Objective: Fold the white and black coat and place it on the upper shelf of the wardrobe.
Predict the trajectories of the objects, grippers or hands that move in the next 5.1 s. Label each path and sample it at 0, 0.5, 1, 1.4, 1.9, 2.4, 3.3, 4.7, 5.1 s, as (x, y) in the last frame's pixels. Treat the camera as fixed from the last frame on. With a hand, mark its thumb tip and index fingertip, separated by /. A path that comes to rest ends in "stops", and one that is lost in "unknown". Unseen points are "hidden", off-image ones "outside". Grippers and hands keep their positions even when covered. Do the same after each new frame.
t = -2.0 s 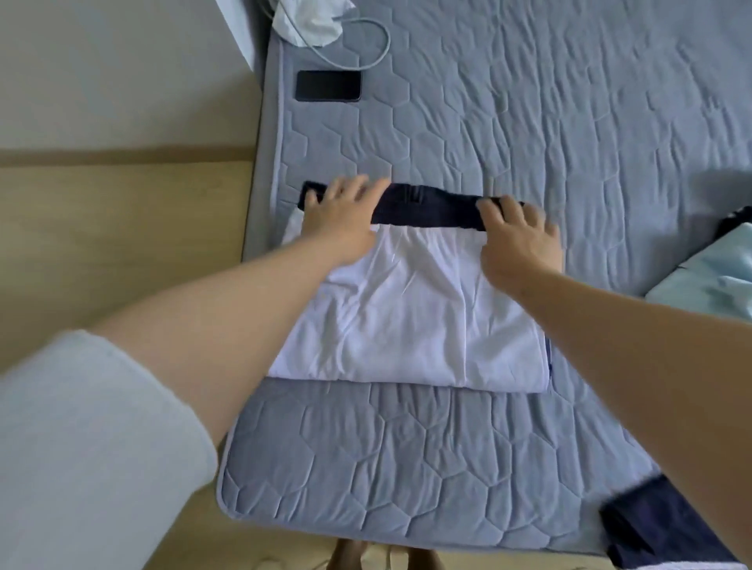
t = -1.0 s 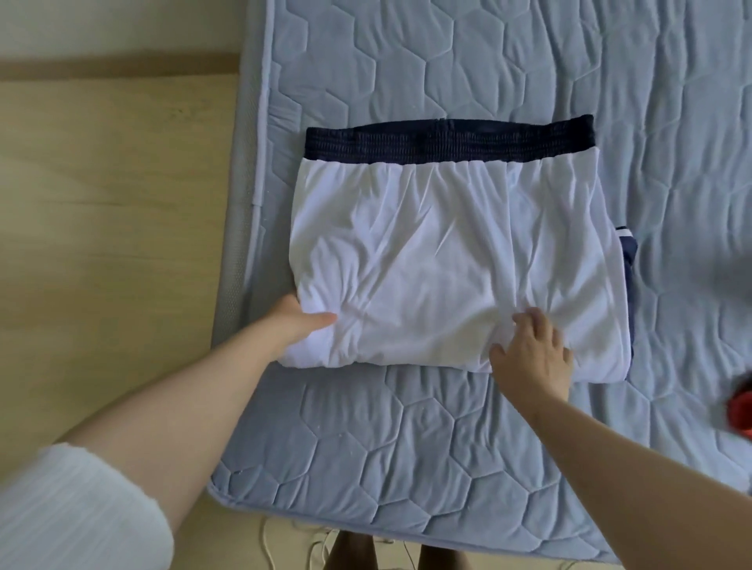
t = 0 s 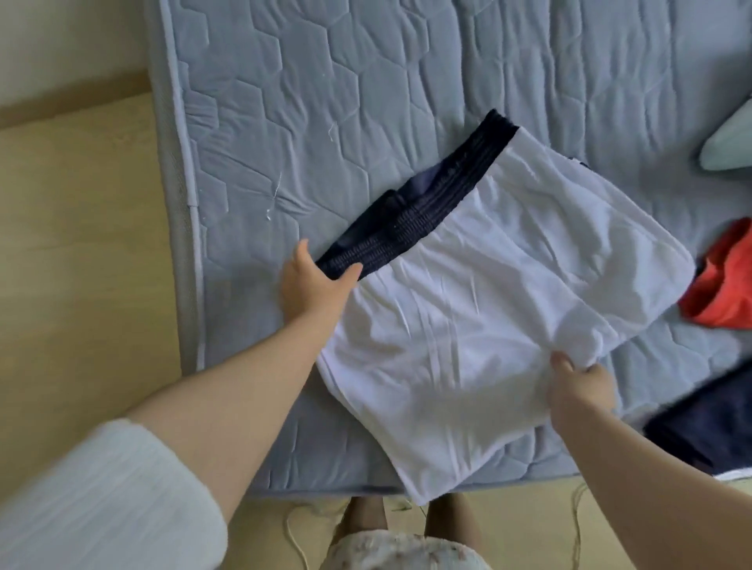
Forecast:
white garment with black waistband: (493, 300) (490, 306) (490, 302) (492, 306) (493, 207) (425, 363) (412, 403) (139, 365) hidden
left hand: (354, 260)/(297, 237) (425, 223)/(425, 186) (426, 259)/(400, 221) (431, 280)/(418, 261) (370, 31)/(409, 97) (323, 389)/(308, 382) (323, 413)/(282, 409) outside unknown
right hand: (561, 357)/(562, 363) (563, 349)/(559, 353) (543, 350)/(541, 356) (533, 356)/(535, 351) (650, 203)/(629, 207) (528, 390)/(537, 412) (470, 371)/(500, 361) (230, 275)/(245, 257) unknown

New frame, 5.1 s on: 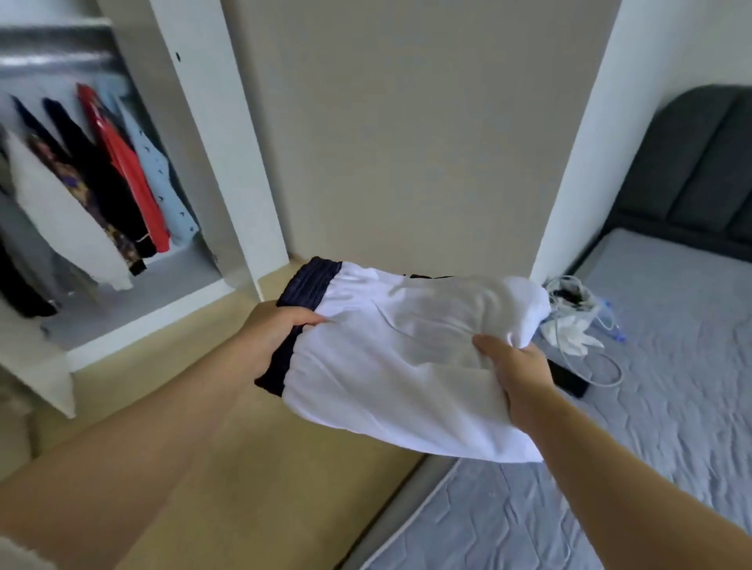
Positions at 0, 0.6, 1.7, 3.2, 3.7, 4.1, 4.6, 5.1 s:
white garment with black waistband: (409, 358) (131, 199) (26, 83) outside outside outside outside outside
left hand: (330, 322)/(321, 321) (10, 161)/(9, 161) outside outside outside outside outside outside
right hand: (476, 336)/(485, 335) (191, 164)/(203, 162) (61, 57)/(73, 57) outside outside unknown

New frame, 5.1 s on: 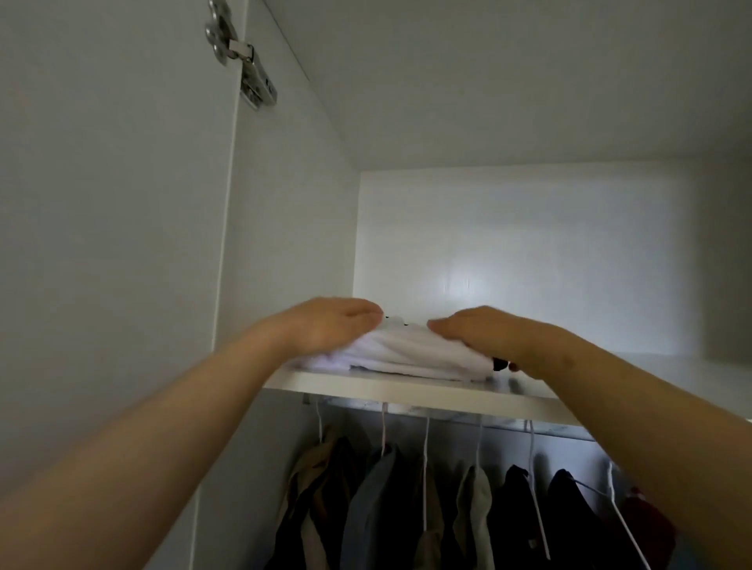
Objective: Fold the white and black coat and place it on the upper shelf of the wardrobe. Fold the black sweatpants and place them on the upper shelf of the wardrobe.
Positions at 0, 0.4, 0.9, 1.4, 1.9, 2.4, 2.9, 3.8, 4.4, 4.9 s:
white garment with black waistband: (402, 350) (341, 341) (363, 352) (363, 352) hidden hidden hidden hidden hidden hidden
left hand: (378, 316)/(388, 319) (303, 327)/(307, 344) (360, 307)/(378, 308) outside outside unknown
right hand: (425, 322)/(434, 336) (373, 329)/(373, 340) (406, 292)/(401, 294) outside outside unknown

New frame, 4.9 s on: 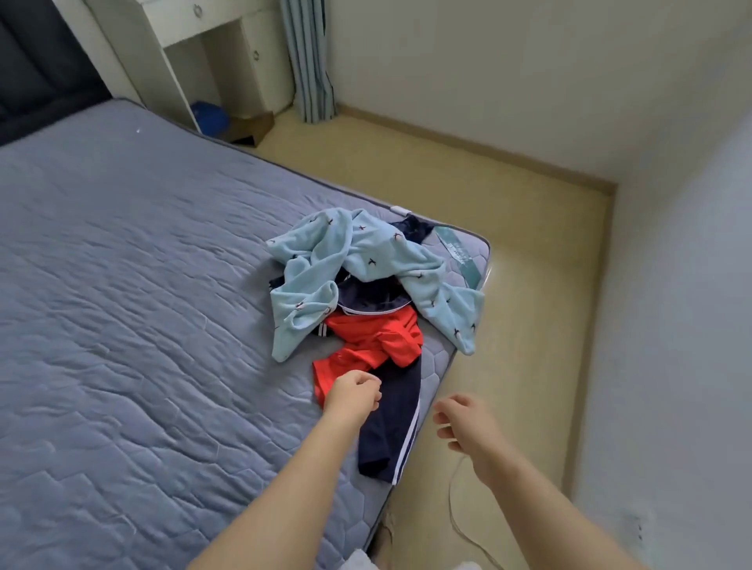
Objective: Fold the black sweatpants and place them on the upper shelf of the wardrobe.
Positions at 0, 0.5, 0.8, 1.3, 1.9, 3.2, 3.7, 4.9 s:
black sweatpants with white stripes: (390, 417) (390, 417) (390, 417) (395, 378) (325, 253) (262, 329) (294, 333) (249, 307)
left hand: (373, 380)/(381, 381) (372, 403)/(368, 400) (374, 403)/(353, 405) (366, 378)/(371, 382) (263, 239)/(271, 238) (277, 296)/(263, 280) (222, 259)/(219, 250) (135, 193)/(156, 193)
right hand: (438, 406)/(435, 411) (427, 392)/(423, 389) (417, 385)/(419, 385) (415, 367)/(414, 361) (357, 219)/(358, 207) (243, 230)/(229, 228) (313, 272)/(297, 250) (268, 319)/(260, 295)

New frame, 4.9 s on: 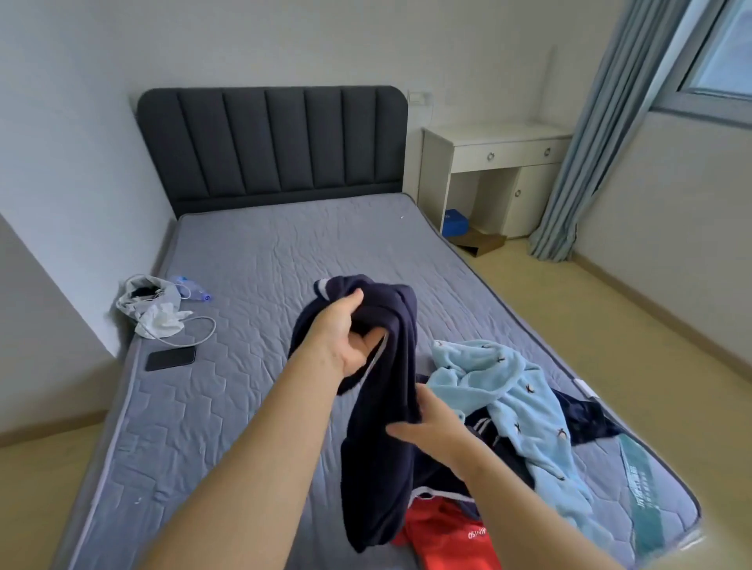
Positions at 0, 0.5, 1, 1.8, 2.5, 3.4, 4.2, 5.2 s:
black sweatpants with white stripes: (378, 405) (402, 400) (385, 391) (408, 429) (297, 360) outside (134, 425) (120, 437)
left hand: (365, 290)/(375, 297) (417, 336)/(408, 318) (338, 297)/(345, 303) (367, 344)/(386, 312) (198, 212)/(186, 206) unknown
right hand: (386, 422)/(393, 398) (439, 262)/(428, 283) (368, 363)/(381, 315) (390, 326)/(394, 325) (337, 223)/(325, 217) outside (153, 327)/(172, 325) (158, 308)/(145, 313)

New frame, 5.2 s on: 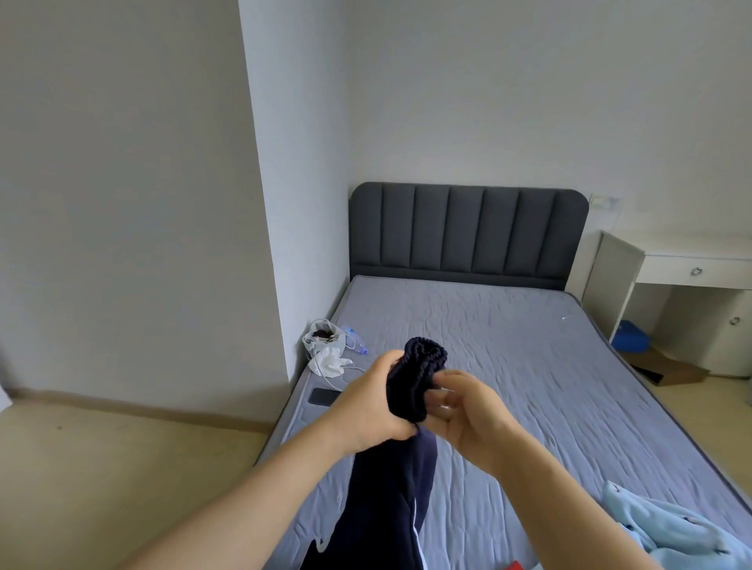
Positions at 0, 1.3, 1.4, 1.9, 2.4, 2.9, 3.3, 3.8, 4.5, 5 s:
black sweatpants with white stripes: (388, 482) (380, 383) (385, 380) (379, 374) (384, 353) (391, 354) (379, 305) (369, 211) (378, 316) (364, 255)
left hand: (414, 426)/(413, 353) (349, 258)/(357, 249) (353, 252)/(361, 243) (356, 268)/(362, 237) (346, 277)/(353, 275) (336, 253)/(336, 256) (340, 152)/(337, 149) (320, 80)/(301, 65) (331, 168)/(333, 177) (318, 113)/(315, 111)
right hand: (429, 379)/(426, 382) (412, 295)/(422, 249) (412, 282)/(415, 248) (410, 267)/(433, 257) (419, 243)/(408, 231) (423, 253)/(415, 258) (447, 161)/(435, 162) (421, 66)/(439, 53) (423, 170)/(425, 175) (436, 121)/(432, 119)

